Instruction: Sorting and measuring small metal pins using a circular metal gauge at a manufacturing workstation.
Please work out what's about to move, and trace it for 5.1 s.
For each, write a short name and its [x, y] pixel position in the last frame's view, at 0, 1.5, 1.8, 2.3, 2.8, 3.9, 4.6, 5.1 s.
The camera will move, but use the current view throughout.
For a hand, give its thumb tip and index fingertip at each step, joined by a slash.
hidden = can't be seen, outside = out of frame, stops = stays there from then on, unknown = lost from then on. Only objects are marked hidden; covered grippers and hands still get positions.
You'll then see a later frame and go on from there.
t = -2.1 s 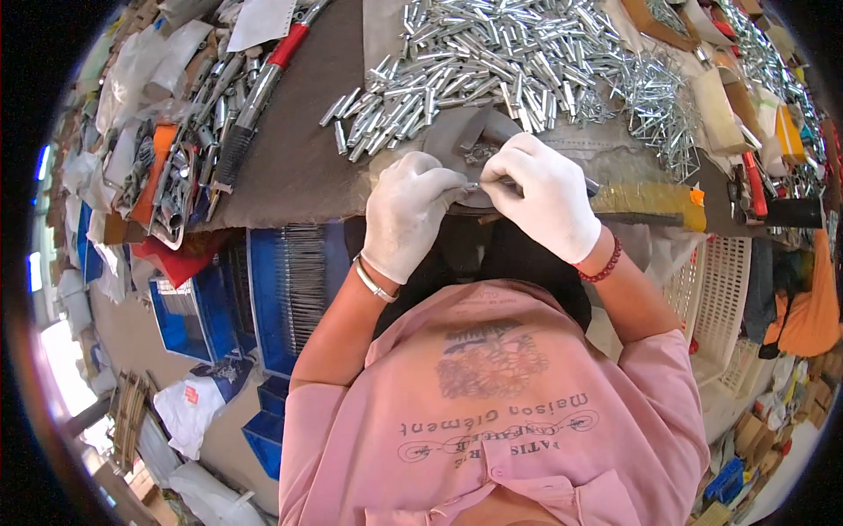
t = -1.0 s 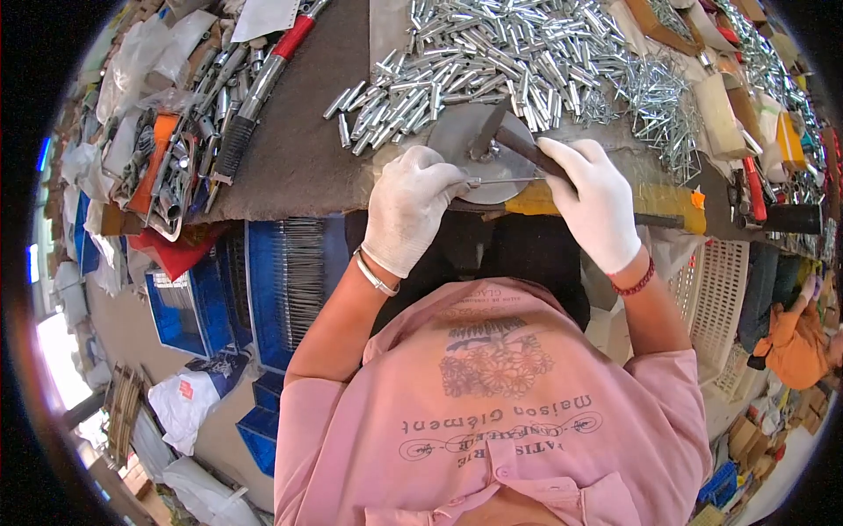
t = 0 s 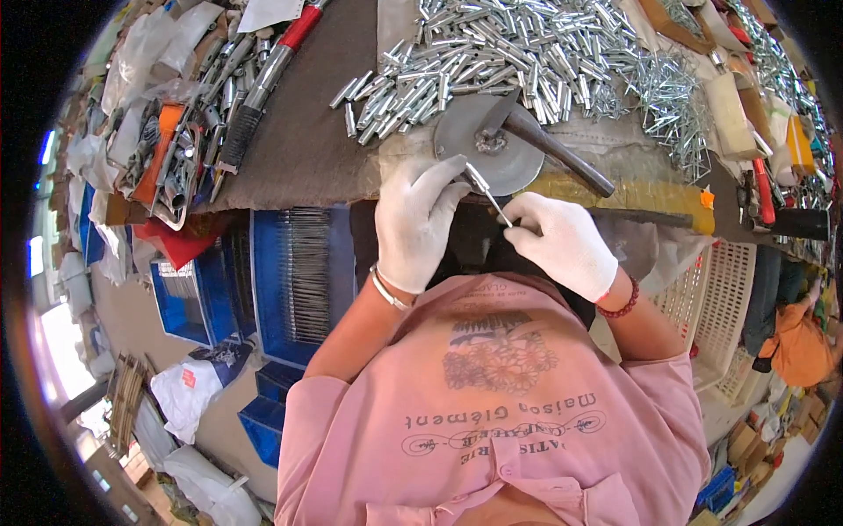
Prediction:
silver metal pin with sleeve: hidden hidden hidden [338, 135] [441, 163] [465, 164] [472, 172] [474, 174]
left hand: [457, 190]/[460, 165] [308, 220]/[294, 225] [236, 202]/[231, 200] [328, 143]/[328, 132] [431, 173]/[431, 162] [459, 174]/[455, 162] [456, 179]/[455, 170] [457, 183]/[460, 175]
right hand: [510, 234]/[511, 226] [552, 185]/[536, 159] [536, 193]/[521, 168] [595, 192]/[593, 179] [658, 165]/[665, 153] [512, 173]/[511, 171] [504, 169]/[503, 169] [535, 159]/[535, 148]

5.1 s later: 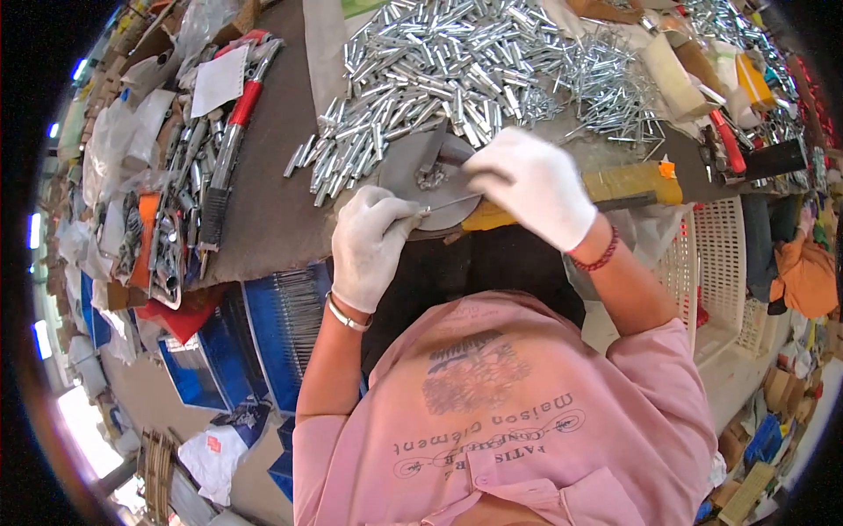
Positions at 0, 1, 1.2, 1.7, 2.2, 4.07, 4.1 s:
small dark hammer: [456, 150] [456, 150] [456, 150] [456, 150] [456, 150] [468, 172] [470, 164]
right hand: [481, 181]/[478, 171] [470, 194]/[473, 188] [441, 210]/[442, 207] [438, 209]/[443, 208] [443, 206]/[446, 203] [505, 198]/[476, 165] [506, 190]/[481, 153]

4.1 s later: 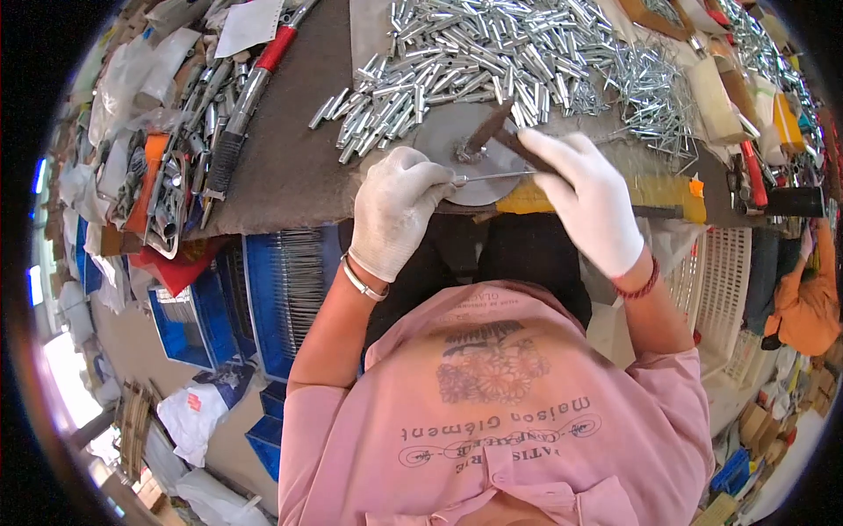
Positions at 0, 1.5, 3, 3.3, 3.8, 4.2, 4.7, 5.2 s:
small dark hammer: [514, 143] [496, 183] [511, 129] stops
silver metal pin with sleeve: [465, 180] [451, 185] [325, 232] [296, 260] hidden hidden hidden hidden
silver metal pin with sleeve: hidden hidden hidden hidden hidden hidden [311, 130] [439, 180]
left hand: [445, 192]/[447, 180] [441, 191]/[439, 181] [333, 240]/[309, 224] [300, 260]/[289, 261] [283, 261]/[276, 267] [266, 156]/[253, 132] [309, 133]/[308, 116] [425, 187]/[430, 177]
right hand: [545, 177]/[526, 135] [536, 210]/[501, 179] [519, 197]/[502, 156] [533, 183]/[512, 153] [522, 194]/[497, 169] [518, 208]/[499, 186] [617, 172]/[615, 158] [620, 132]/[618, 128]

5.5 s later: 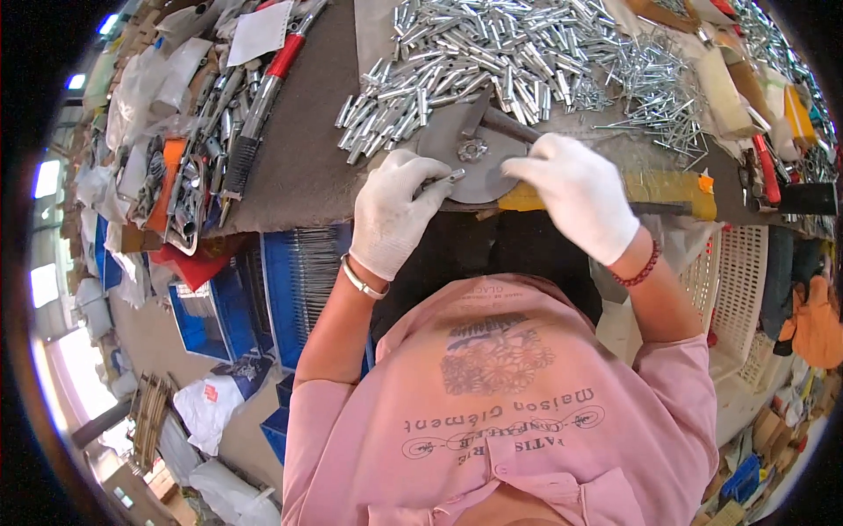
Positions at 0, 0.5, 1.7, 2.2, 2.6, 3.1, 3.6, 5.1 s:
small dark hammer: [508, 128] [508, 128] [508, 128] [508, 128] [508, 128] [517, 150] [510, 166] [503, 130]
silver metal pin with sleeve: [454, 175] [468, 181] [471, 184] [465, 186] [460, 182] [472, 177] [469, 170] [467, 183]
right hand: [539, 175]/[516, 168] [502, 179]/[498, 180] [587, 128]/[584, 126] [480, 180]/[482, 176] [482, 186]/[478, 180] [552, 174]/[537, 137] [546, 195]/[523, 161] [502, 203]/[514, 196]

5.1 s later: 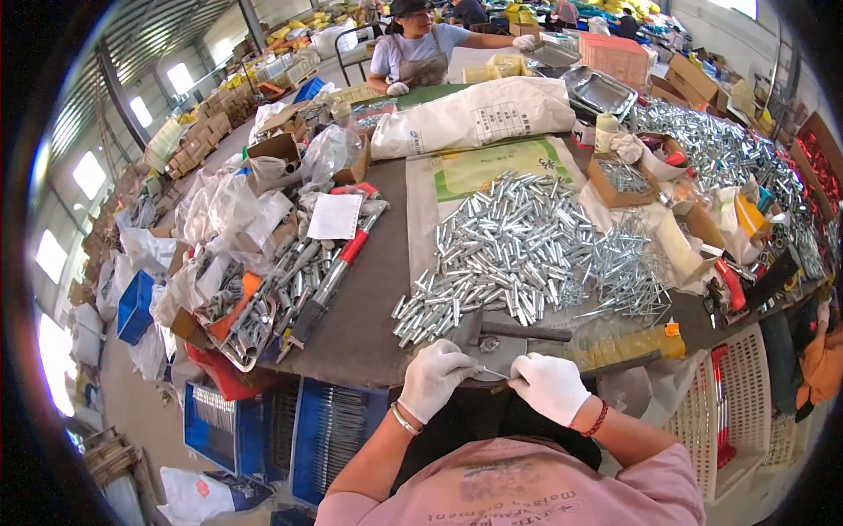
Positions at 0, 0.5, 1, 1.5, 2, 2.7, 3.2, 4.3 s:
silver metal pin with sleeve: [485, 370] [483, 380] [466, 384] [341, 421] hidden hidden hidden hidden
silver metal pin with sleeve: hidden hidden hidden hidden hidden [421, 322] hidden [486, 370]
left hand: [474, 372]/[473, 366] [463, 393]/[455, 361] [468, 395]/[450, 368] [349, 425]/[337, 421] [349, 405]/[339, 406] [430, 323]/[421, 319] [469, 344]/[463, 344] [475, 378]/[473, 371]
right hand: [510, 383]/[520, 377] [495, 410]/[493, 406] [484, 425]/[479, 415] [537, 359]/[521, 341] [545, 362]/[529, 344] [515, 382]/[505, 374] [594, 320]/[595, 322] [511, 367]/[509, 368]

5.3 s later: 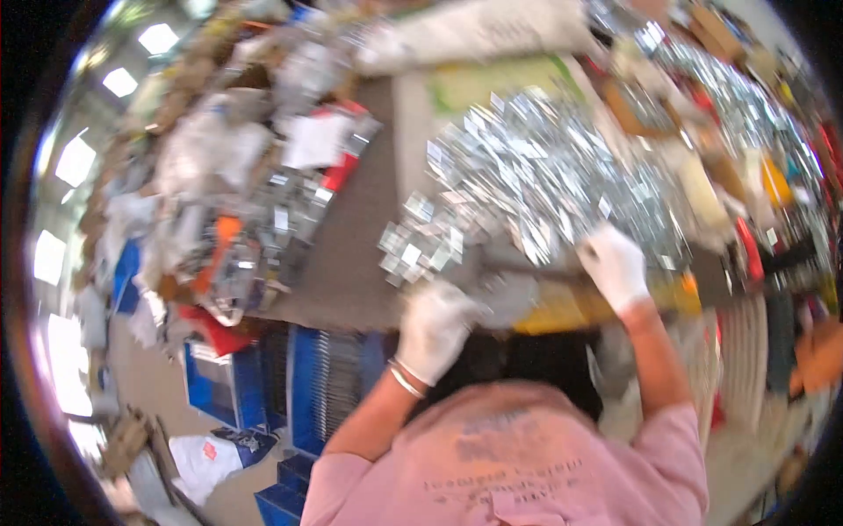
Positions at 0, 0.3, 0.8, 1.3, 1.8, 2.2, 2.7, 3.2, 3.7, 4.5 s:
left hand: [468, 317]/[478, 313] [480, 315]/[479, 308] [480, 312]/[479, 303] [482, 311]/[481, 304] [486, 310]/[482, 302] [487, 316]/[486, 309] [478, 309]/[477, 304] stops
right hand: [583, 248]/[588, 250] [542, 277]/[545, 278] [497, 307]/[497, 304] [494, 308]/[500, 305] [499, 307]/[500, 302] [502, 314]/[501, 309] [502, 296]/[502, 294] [501, 309]/[496, 304] [559, 292]/[550, 265] [525, 316]/[531, 308]

